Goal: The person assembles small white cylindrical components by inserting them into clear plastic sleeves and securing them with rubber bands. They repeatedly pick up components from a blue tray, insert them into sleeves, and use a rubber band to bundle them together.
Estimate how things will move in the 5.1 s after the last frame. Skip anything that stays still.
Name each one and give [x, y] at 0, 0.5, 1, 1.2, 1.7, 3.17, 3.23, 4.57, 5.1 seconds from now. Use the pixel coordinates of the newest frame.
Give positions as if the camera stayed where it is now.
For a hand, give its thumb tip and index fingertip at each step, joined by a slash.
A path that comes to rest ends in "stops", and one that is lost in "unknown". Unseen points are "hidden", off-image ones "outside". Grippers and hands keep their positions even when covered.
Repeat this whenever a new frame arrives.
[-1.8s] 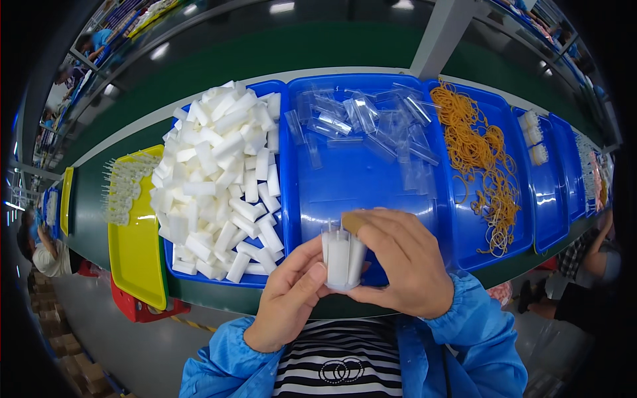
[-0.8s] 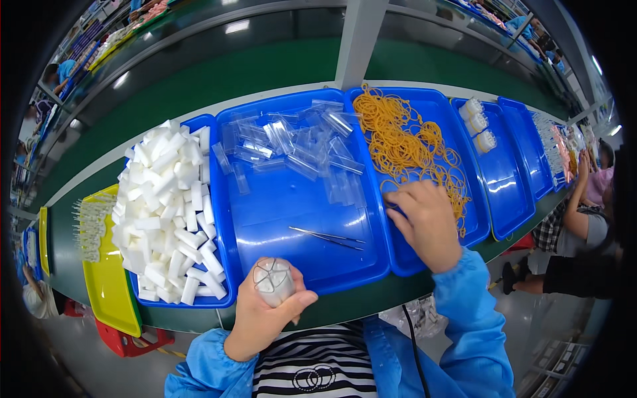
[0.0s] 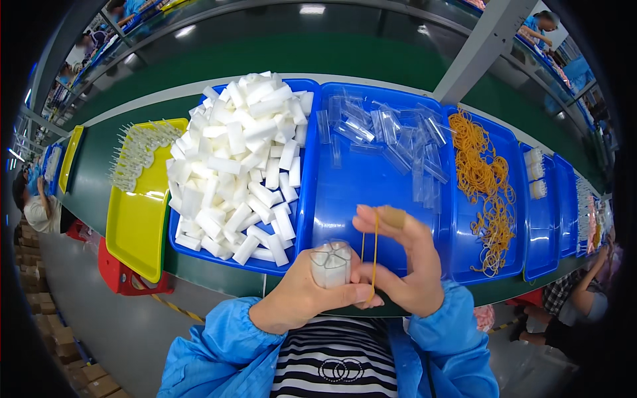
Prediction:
bundle of sleeved white foam pieces: [330, 265] [203, 225] [296, 258] [299, 264] [313, 254] [301, 268] [314, 267] [327, 271] [340, 281]
metal tweezers: [400, 230] [400, 230] [392, 226] [402, 231] [402, 231] [402, 231] [402, 231] [395, 225] [419, 238]
orange rubber band: hidden hidden hidden hidden [514, 188] hidden hidden hidden [328, 295]
left hand: [370, 290]/[360, 277] [256, 234]/[256, 237] [337, 275]/[320, 249] [346, 273]/[325, 255] [349, 273]/[332, 255] [332, 282]/[308, 217] [337, 284]/[312, 210] [364, 300]/[358, 257] [364, 299]/[359, 265]
right hand: [357, 276]/[370, 218] [423, 277]/[421, 262] [419, 239]/[421, 229] [507, 186]/[508, 181] [516, 187]/[519, 187] [333, 266]/[346, 195] [317, 288]/[328, 229] [402, 239]/[409, 211] [414, 241]/[418, 215]

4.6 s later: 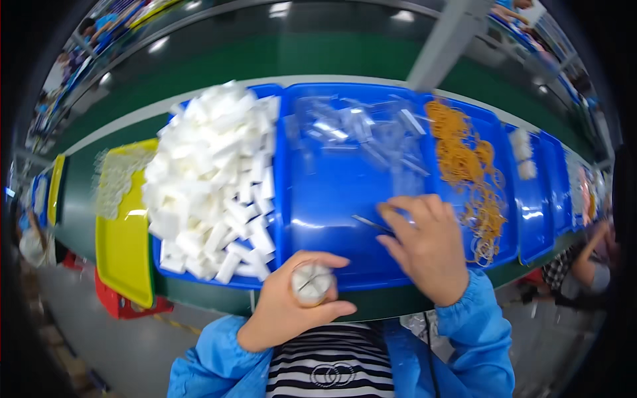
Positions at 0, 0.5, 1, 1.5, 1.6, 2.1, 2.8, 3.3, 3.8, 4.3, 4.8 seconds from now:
bundle of sleeved white foam pieces: [312, 283] [327, 291] [327, 289] [331, 290] [337, 296] [330, 283] [328, 284] [330, 278] [344, 274] [361, 282] [364, 273]
metal tweezers: [378, 226] [402, 243] [379, 241] [402, 247] [409, 227] [405, 234] [384, 201] [381, 219] stops
orange rubber band: hidden [316, 306] [321, 305] [324, 307] [324, 313] [325, 295] [324, 296] [329, 276] [339, 268] [355, 279] [357, 268]
left hand: [353, 309]/[342, 265] [354, 307]/[344, 273] [360, 314]/[353, 290] [362, 314]/[353, 276] [359, 328]/[353, 271] [356, 309]/[350, 262] [352, 306]/[347, 264] [331, 291]/[339, 247] [345, 310]/[321, 250] [351, 319]/[337, 251] [356, 314]/[332, 244]
right hand: [388, 240]/[391, 211] [395, 248]/[398, 218] [370, 257]/[375, 233] [377, 262]/[387, 244] [403, 235]/[411, 212] [399, 243]/[406, 218] [388, 224]/[389, 205] [341, 311]/[340, 245] [355, 319]/[355, 236] [369, 315]/[370, 248] [370, 307]/[372, 235]

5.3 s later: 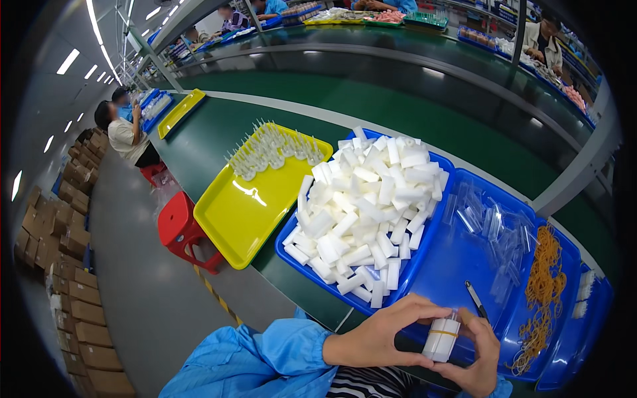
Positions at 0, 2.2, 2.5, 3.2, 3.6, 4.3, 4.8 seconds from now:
bundle of sleeved white foam pieces: [442, 337] [574, 322] stops
white foam piece: hidden hidden hidden hidden hidden [416, 265] [461, 282]

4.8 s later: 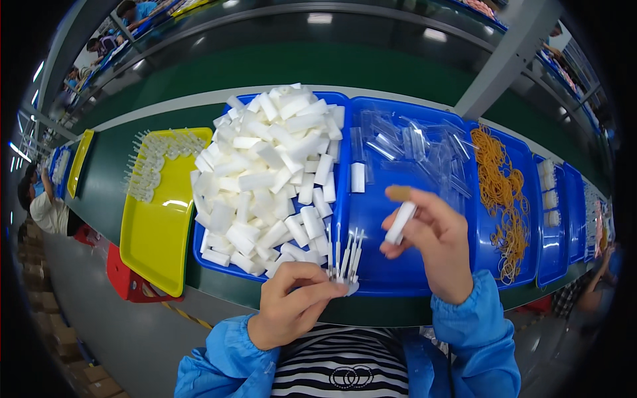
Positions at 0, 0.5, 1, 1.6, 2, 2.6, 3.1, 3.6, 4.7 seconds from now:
white pronged plastic holder: [343, 269] [355, 277] [350, 278] [344, 277] [334, 269] [349, 277] [335, 291] [288, 263] [316, 266]
white foam piece: [400, 223] [385, 225] [382, 237] [358, 280] [347, 268] [365, 272] hidden hidden hidden
white foam piece: [358, 177] [358, 177] [358, 177] [358, 177] [361, 204] [364, 248] [338, 288] hidden hidden
left hand: [330, 290]/[343, 284] [343, 301]/[347, 295] [339, 300]/[339, 289] [336, 295]/[332, 284] [329, 292]/[331, 284] [337, 308]/[354, 293] [328, 303]/[318, 290] [292, 284]/[286, 280] [309, 297]/[325, 284]
right hand: [403, 221]/[390, 192] [398, 223]/[388, 205] [393, 225]/[379, 214] [373, 267]/[363, 253] [372, 190]/[368, 181] [373, 242]/[366, 225] [356, 272]/[345, 263] [324, 220]/[313, 195] [369, 213]/[362, 204]

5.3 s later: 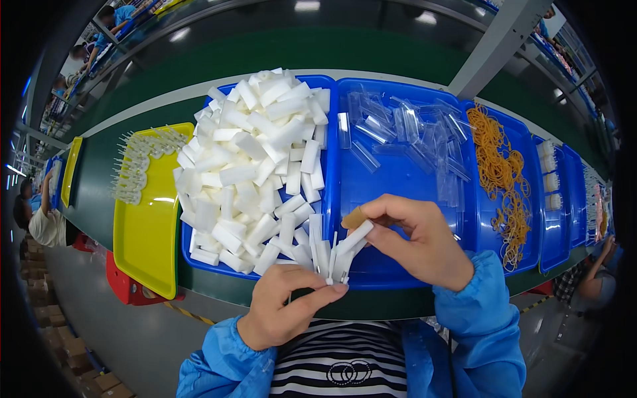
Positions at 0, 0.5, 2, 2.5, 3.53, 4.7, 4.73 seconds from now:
white pronged plastic holder: [331, 265] [325, 262] [319, 249] [343, 266] [256, 250] [347, 268] [351, 265]
white foam piece: [354, 238] [340, 261] hidden hidden hidden hidden hidden
white foam piece: hidden hidden [330, 269] [360, 226] hidden hidden hidden
left hand: [322, 295]/[340, 285] [315, 278]/[307, 273] [316, 281]/[326, 274] [334, 304]/[355, 290] [268, 271]/[257, 266] [340, 299]/[326, 264] [343, 299]/[331, 264]
right hand: [370, 232]/[351, 217] [361, 259]/[348, 238] [342, 279]/[332, 251] [365, 226]/[364, 202] [312, 266]/[305, 248] [351, 284]/[349, 255] [354, 286]/[352, 258]

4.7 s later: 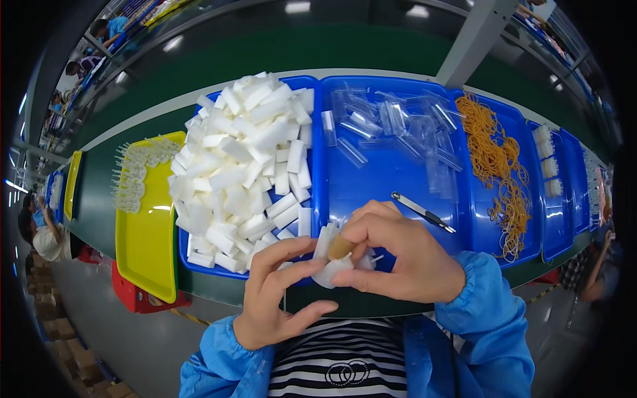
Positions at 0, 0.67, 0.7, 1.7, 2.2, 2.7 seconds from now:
white pronged plastic holder: [337, 262] [365, 245] [366, 244] [348, 245] [360, 260] [358, 270]
clear plastic sleeve: hidden hidden hidden [389, 241] [377, 268] [365, 284]
left hand: [334, 297]/[317, 262] [356, 270]/[355, 241] [357, 269]/[356, 240] [353, 268]/[357, 241] [347, 287]/[331, 270] [353, 296]/[356, 266]
right hand: [341, 283]/[338, 255] [440, 177]/[438, 156] [438, 179]/[437, 157] [389, 248]/[393, 227] [385, 269]/[400, 236] [379, 294]/[380, 260]

